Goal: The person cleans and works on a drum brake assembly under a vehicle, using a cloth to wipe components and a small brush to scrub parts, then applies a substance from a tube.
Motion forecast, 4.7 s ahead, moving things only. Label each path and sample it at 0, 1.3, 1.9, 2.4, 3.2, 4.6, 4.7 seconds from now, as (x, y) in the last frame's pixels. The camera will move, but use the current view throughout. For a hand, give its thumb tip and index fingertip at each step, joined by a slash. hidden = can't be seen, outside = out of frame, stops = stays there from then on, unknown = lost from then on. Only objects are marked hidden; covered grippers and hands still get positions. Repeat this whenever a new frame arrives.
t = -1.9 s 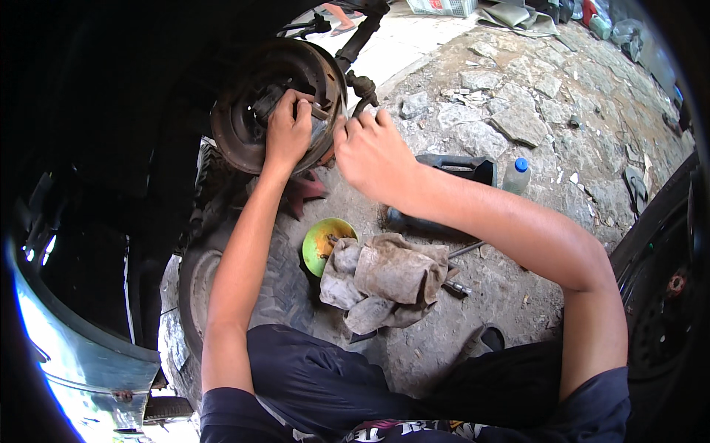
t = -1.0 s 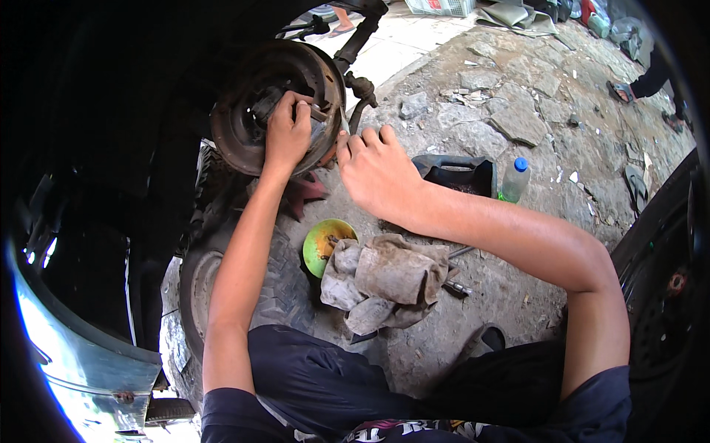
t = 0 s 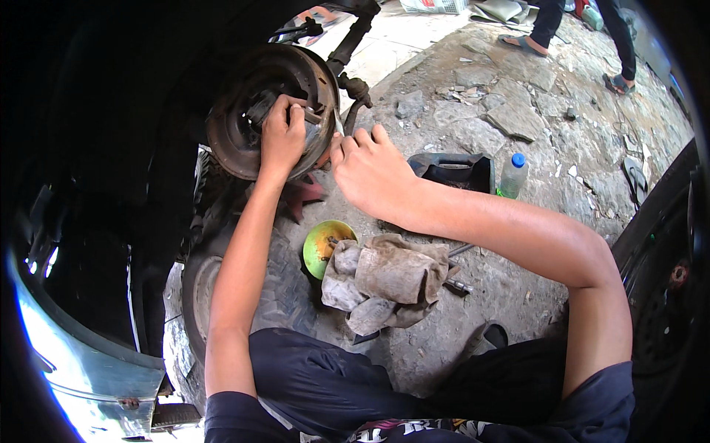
flat metal file: (338, 125) (337, 101) (341, 121) (341, 107) (339, 113) (339, 123) (339, 118)
right hand: (352, 163)/(344, 133) (351, 137)/(345, 109) (349, 162)/(345, 135) (356, 146)/(350, 119) (354, 149)/(351, 130) (353, 164)/(351, 146) (354, 157)/(352, 139)

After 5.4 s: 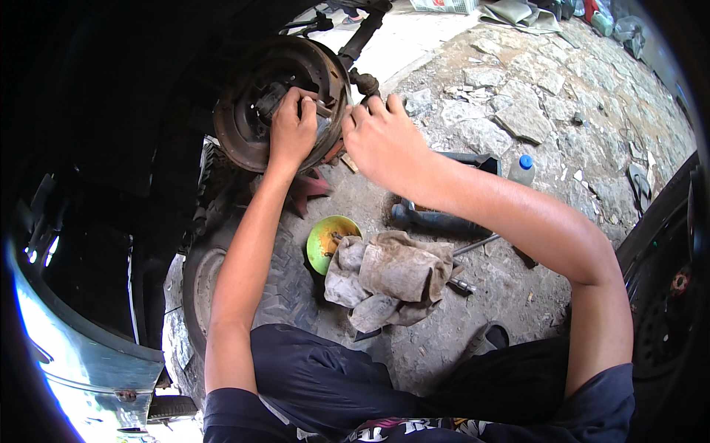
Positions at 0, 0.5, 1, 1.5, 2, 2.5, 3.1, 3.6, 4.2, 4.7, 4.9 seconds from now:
flat metal file: (348, 102) (346, 105) (347, 102) (347, 102) (347, 109) (347, 114) (346, 110) (345, 111) (348, 104) (346, 118) (350, 124)
right hand: (361, 140)/(359, 120) (358, 141)/(358, 123) (360, 139)/(358, 121) (360, 141)/(356, 122) (360, 148)/(356, 126) (359, 150)/(357, 124) (354, 146)/(357, 127) (357, 147)/(351, 120) (359, 143)/(354, 113) (352, 159)/(350, 133) (357, 163)/(354, 136)

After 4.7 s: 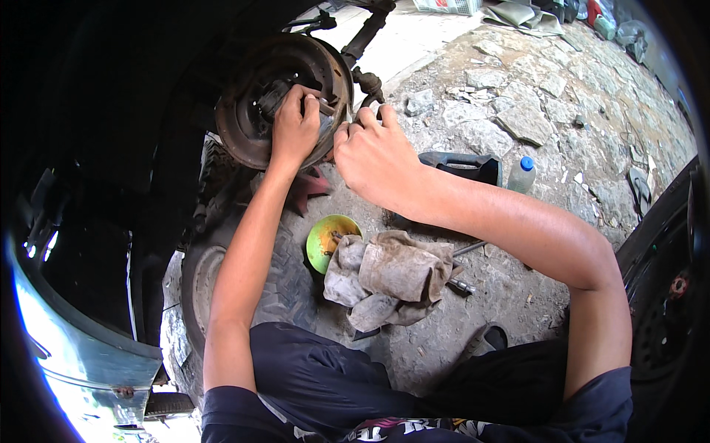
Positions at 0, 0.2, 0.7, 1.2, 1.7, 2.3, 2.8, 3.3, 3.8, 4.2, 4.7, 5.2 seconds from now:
flat metal file: (349, 116) (353, 123) (352, 121) (350, 128) (347, 133) (351, 118) (352, 118) (354, 103) (350, 119) (355, 95) (360, 102) (349, 142)
right hand: (355, 158)/(353, 132) (359, 162)/(357, 135) (360, 163)/(355, 131) (360, 169)/(355, 137) (356, 177)/(351, 145) (355, 158)/(359, 139) (361, 157)/(355, 129) (367, 142)/(361, 113) (356, 164)/(352, 135) (368, 135)/(363, 107) (367, 136)/(365, 107) (352, 161)/(360, 155)

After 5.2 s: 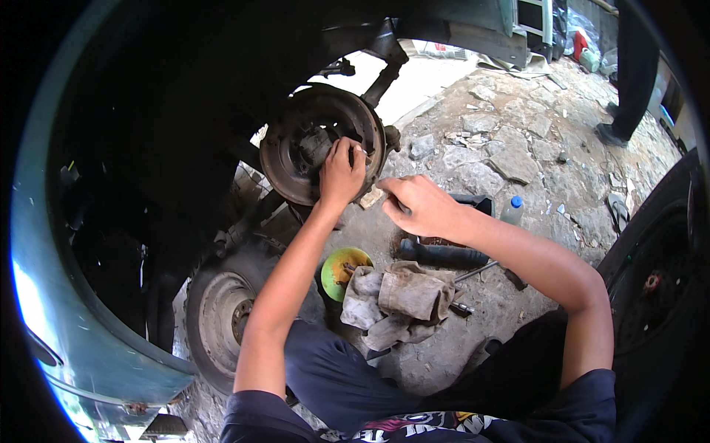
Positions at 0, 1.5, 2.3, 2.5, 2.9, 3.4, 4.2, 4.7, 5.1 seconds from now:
flat metal file: (383, 188) (444, 150) (385, 175) (379, 179) (381, 169) (380, 168) (378, 170) (382, 165) (379, 154)
left hand: (358, 148)/(355, 146) (337, 166)/(328, 152) (350, 180)/(326, 152) (360, 190)/(337, 153) (359, 198)/(337, 156) (357, 205)/(339, 163) (360, 197)/(336, 160) stops
right hand: (385, 204)/(390, 198) (449, 163)/(440, 156) (386, 199)/(386, 181) (386, 219)/(384, 189) (386, 198)/(377, 188) (385, 198)/(379, 182) (380, 197)/(378, 184) (383, 194)/(379, 178) (380, 179)/(373, 175)

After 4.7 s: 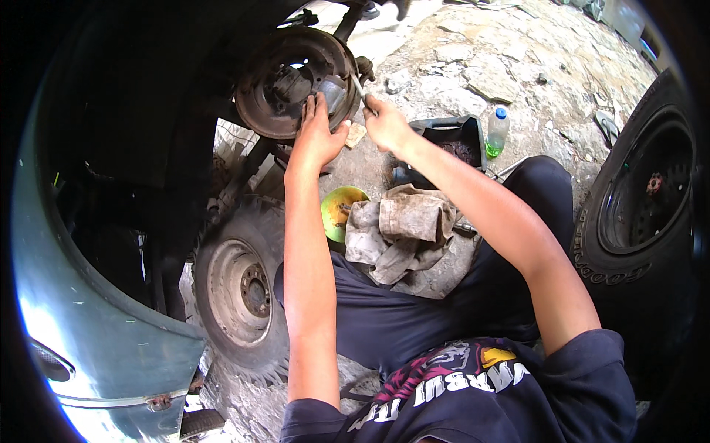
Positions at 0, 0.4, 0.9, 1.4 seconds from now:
flat metal file: (361, 91) (356, 80) (358, 77) (359, 88)
right hand: (367, 117)/(360, 105) (361, 103)/(354, 102) (356, 98)/(360, 96) (359, 114)/(366, 107)

